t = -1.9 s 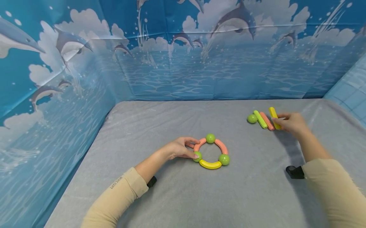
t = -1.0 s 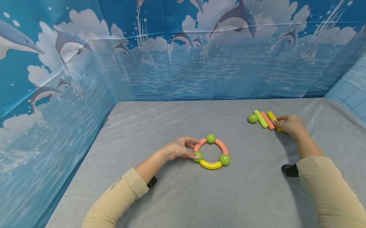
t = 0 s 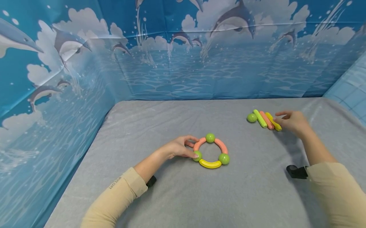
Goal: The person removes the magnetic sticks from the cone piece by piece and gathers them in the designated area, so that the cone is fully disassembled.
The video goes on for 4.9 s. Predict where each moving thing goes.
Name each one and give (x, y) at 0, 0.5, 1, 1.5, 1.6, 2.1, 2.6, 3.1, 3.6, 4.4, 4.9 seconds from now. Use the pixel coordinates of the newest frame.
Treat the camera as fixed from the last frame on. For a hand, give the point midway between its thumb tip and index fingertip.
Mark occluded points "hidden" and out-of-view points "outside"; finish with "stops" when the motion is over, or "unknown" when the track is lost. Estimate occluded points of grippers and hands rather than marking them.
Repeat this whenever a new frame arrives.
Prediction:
green magnetic ball: (210, 137) (210, 137) (210, 137) (210, 137) (210, 137) (210, 138) (210, 138) (216, 137) (225, 135) (234, 139) (234, 140)
curved pink magnetic stick: (221, 145) (221, 145) (221, 145) (221, 145) (221, 145) (221, 145) (222, 148) (225, 148) (229, 149) (231, 154) (230, 155)
green magnetic ball: (197, 156) (197, 156) (197, 156) (197, 156) (197, 156) (197, 156) (196, 157) (196, 158) (193, 161) (191, 160) (190, 160)
curved pink magnetic stick: (198, 144) (198, 144) (199, 143) (199, 143) (199, 144) (199, 144) (198, 145) (194, 145) (188, 149) (178, 155) (177, 156)
left hand: (204, 149) (203, 143) (208, 140) (212, 141) (212, 141) (212, 141) (211, 142) (206, 140) (198, 142) (183, 148) (182, 150)
right hand: (279, 118) (250, 120) (220, 136) (213, 139) (212, 139) (212, 140) (212, 141) (218, 139) (226, 137) (235, 140) (237, 143)

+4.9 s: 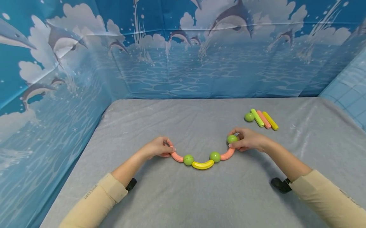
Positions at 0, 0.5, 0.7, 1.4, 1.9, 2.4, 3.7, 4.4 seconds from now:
green magnetic ball: (232, 139) (232, 139) (232, 139) (232, 140) (231, 139) (232, 139) (255, 125) (255, 124)
left hand: (180, 150) (181, 139) (189, 136) (229, 145) (233, 152) stops
right hand: (234, 142) (235, 142) (235, 142) (236, 142) (236, 141) (236, 141) (258, 127) (259, 126)

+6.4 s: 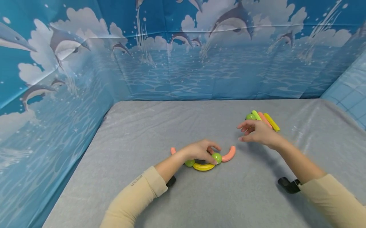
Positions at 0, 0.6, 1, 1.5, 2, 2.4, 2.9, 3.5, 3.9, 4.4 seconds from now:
curved pink magnetic stick: (230, 155) (230, 155) (229, 155) (228, 157) (228, 159) (231, 152) (230, 132) (229, 125) stops
right hand: (244, 134) (231, 153) (229, 157) (229, 161) (229, 163) (230, 150) (230, 126) (232, 120) stops

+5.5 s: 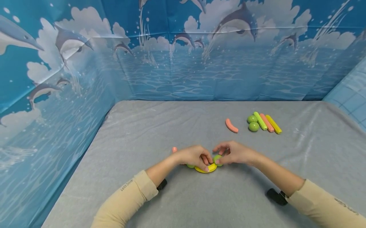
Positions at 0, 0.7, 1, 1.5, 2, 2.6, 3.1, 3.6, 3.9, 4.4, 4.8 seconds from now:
green magnetic ball: (218, 160) (219, 160) (219, 160) (220, 159) (235, 148) (258, 136) stops
left hand: (216, 168) (217, 168) (217, 168) (217, 167) (217, 168) (217, 168) (217, 168) (217, 168) (216, 166) (207, 162) (202, 162)
right hand: (221, 157) (220, 164) (221, 163) (222, 161) (236, 149) (258, 136) (261, 135) (262, 135) (263, 134) (260, 129) (237, 139)

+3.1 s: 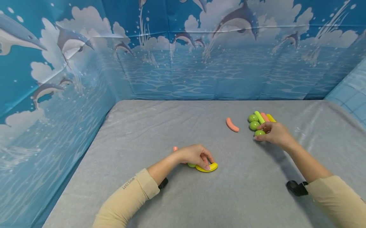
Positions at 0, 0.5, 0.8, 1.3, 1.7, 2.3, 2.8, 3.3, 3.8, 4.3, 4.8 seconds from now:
curved yellow magnetic stick: (207, 168) (207, 168) (207, 168) (207, 166) (207, 166) (207, 166) (206, 167) (205, 167) (210, 165) (221, 152) (229, 139)
left hand: (217, 167) (217, 167) (216, 165) (207, 161) (203, 161) stops
right hand: (261, 135) (262, 134) (263, 133) (260, 128) (237, 138) (209, 159) (207, 167) (207, 168) (211, 166) (221, 150) (230, 136)

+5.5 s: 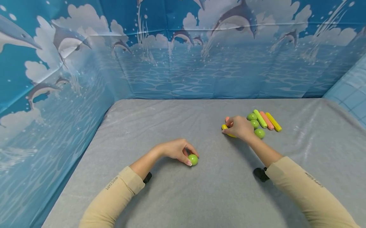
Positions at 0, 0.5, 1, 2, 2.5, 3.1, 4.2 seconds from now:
green magnetic ball: (193, 160) (193, 160) (192, 159) (192, 159) (193, 159) (197, 155) (212, 147)
left hand: (201, 161) (201, 161) (197, 159) (191, 161) (192, 162) (196, 160) (197, 158)
right hand: (231, 129) (231, 129) (222, 133) (194, 160) (195, 160) (198, 156) (215, 147)

